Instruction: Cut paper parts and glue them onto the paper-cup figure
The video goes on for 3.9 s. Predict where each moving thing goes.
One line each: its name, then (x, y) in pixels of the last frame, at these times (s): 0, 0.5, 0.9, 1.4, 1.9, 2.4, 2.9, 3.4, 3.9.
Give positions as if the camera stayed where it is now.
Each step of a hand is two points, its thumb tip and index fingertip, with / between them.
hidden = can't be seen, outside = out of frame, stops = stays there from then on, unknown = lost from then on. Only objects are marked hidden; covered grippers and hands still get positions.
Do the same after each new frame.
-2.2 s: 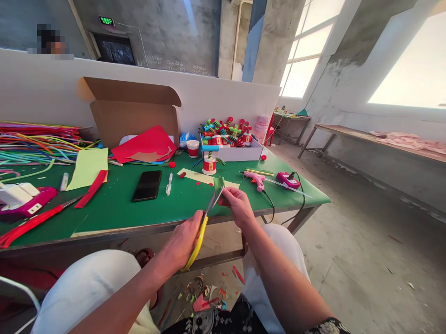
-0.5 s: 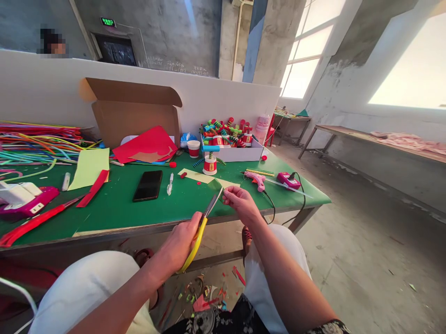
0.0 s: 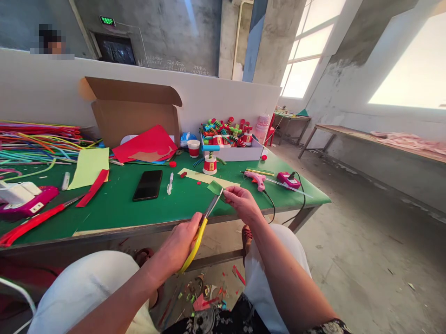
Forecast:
scissors with red and yellow handles: (203, 223) (204, 225) (204, 224) (205, 225) (205, 225) (205, 226) (205, 228) (195, 206) (192, 193)
green paper strip: (215, 187) (217, 196) (218, 189) (218, 194) (219, 196) (218, 201) (219, 202) (204, 194) (200, 196)
curved green paper piece: hidden hidden hidden hidden hidden hidden hidden (220, 186) (208, 202)
left hand: (198, 236)/(201, 232) (196, 237)/(203, 231) (200, 236)/(203, 231) (200, 237)/(204, 232) (200, 236)/(204, 232) (201, 238)/(204, 234) (202, 240)/(204, 235) (206, 214)/(202, 215) (209, 204)/(201, 190)
right hand: (223, 191)/(226, 194) (225, 196)/(227, 198) (223, 196)/(226, 198) (226, 194)/(227, 194) (227, 195)/(230, 198) (226, 198)/(227, 200) (226, 199)/(228, 200) (215, 186)/(221, 188) (208, 202)/(209, 197)

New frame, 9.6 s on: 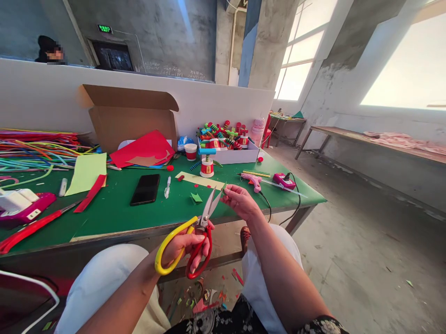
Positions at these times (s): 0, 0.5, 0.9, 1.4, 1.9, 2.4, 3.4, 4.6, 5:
left hand: (204, 235)/(215, 227) (205, 234)/(214, 223) (204, 234)/(213, 222) (202, 234)/(211, 222) (202, 235)/(211, 223) (202, 235)/(211, 225) (202, 234)/(213, 225) (211, 231)/(217, 221) (211, 230)/(217, 223)

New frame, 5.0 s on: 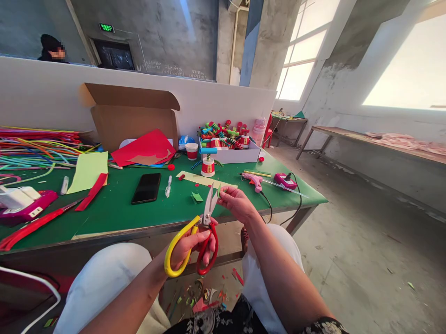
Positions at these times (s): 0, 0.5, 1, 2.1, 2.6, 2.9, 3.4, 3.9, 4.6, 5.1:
scissors with red and yellow handles: (203, 227) (205, 228) (205, 227) (104, 201) (98, 204) stops
curved green paper piece: (219, 190) (219, 190) (218, 192) (213, 192) (204, 195) (208, 195) stops
pink hot glue gun: (254, 180) (254, 180) (254, 180) (254, 180) (254, 180) (254, 180) (254, 180) (254, 180) (255, 180) (255, 167)
left hand: (212, 229)/(218, 223) (215, 228)/(220, 221) (215, 230)/(220, 220) (115, 200)/(107, 204) (199, 187)/(197, 184) (208, 190)/(199, 191) (205, 188)/(200, 187) (215, 193)/(207, 193) (211, 190)/(204, 191) (204, 188)/(197, 191)
right hand: (220, 193)/(221, 192) (220, 192)/(221, 193) (219, 194)/(219, 195) (214, 191)/(214, 195) (199, 196)/(208, 196) (204, 190)/(207, 194) (209, 185)/(209, 188) (208, 194)/(210, 196) (255, 186)/(255, 186) (254, 175)/(256, 176)

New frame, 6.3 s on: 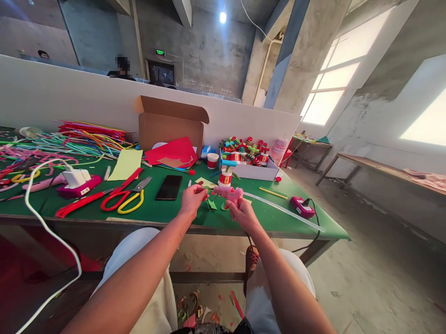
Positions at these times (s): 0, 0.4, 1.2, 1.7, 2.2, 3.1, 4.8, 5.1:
tiny green paper cutout: (208, 189) (209, 190) (209, 190) (209, 191) (210, 191) (210, 192) (189, 168) (193, 161)
pink hot glue gun: (231, 193) (231, 193) (231, 194) (231, 194) (232, 194) (231, 194) (266, 198) (266, 198)
left hand: (211, 189)/(206, 190) (212, 189)/(206, 190) (212, 188)/(207, 190) (212, 189)/(207, 191) (213, 189)/(207, 191) (213, 190)/(208, 191) (189, 170)/(186, 167) (192, 163)/(190, 161)
right hand: (224, 199)/(227, 207) (224, 200)/(228, 208) (226, 201)/(230, 210) (225, 201)/(230, 210) (226, 201)/(230, 210) (226, 201)/(231, 209) (264, 193)/(270, 205) (228, 172)/(227, 175)

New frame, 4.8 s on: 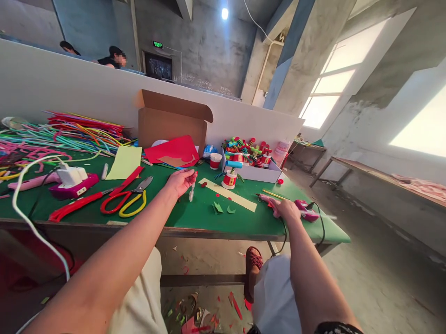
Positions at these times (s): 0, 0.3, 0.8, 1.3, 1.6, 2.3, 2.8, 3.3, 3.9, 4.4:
tiny green paper cutout: (196, 170) (199, 163) (200, 165) (210, 172) (212, 174) (214, 174) (215, 175) (216, 175) hidden hidden
left hand: (196, 171)/(193, 169) (198, 165)/(196, 163) (201, 165)/(198, 165) (210, 173)/(209, 172) (209, 174)/(210, 173) (211, 175)/(214, 174) (213, 176)/(216, 175) (212, 178)/(217, 176) (197, 173)/(202, 166) (197, 181)/(203, 176)
right hand: (270, 197)/(276, 209) (235, 175)/(233, 178) (221, 176)/(219, 177) (219, 178)/(216, 176) (217, 176)/(215, 175) (219, 177)/(217, 176) (219, 177)/(217, 175) (219, 177)/(217, 176) (225, 180)/(224, 175) (250, 191)/(249, 198)

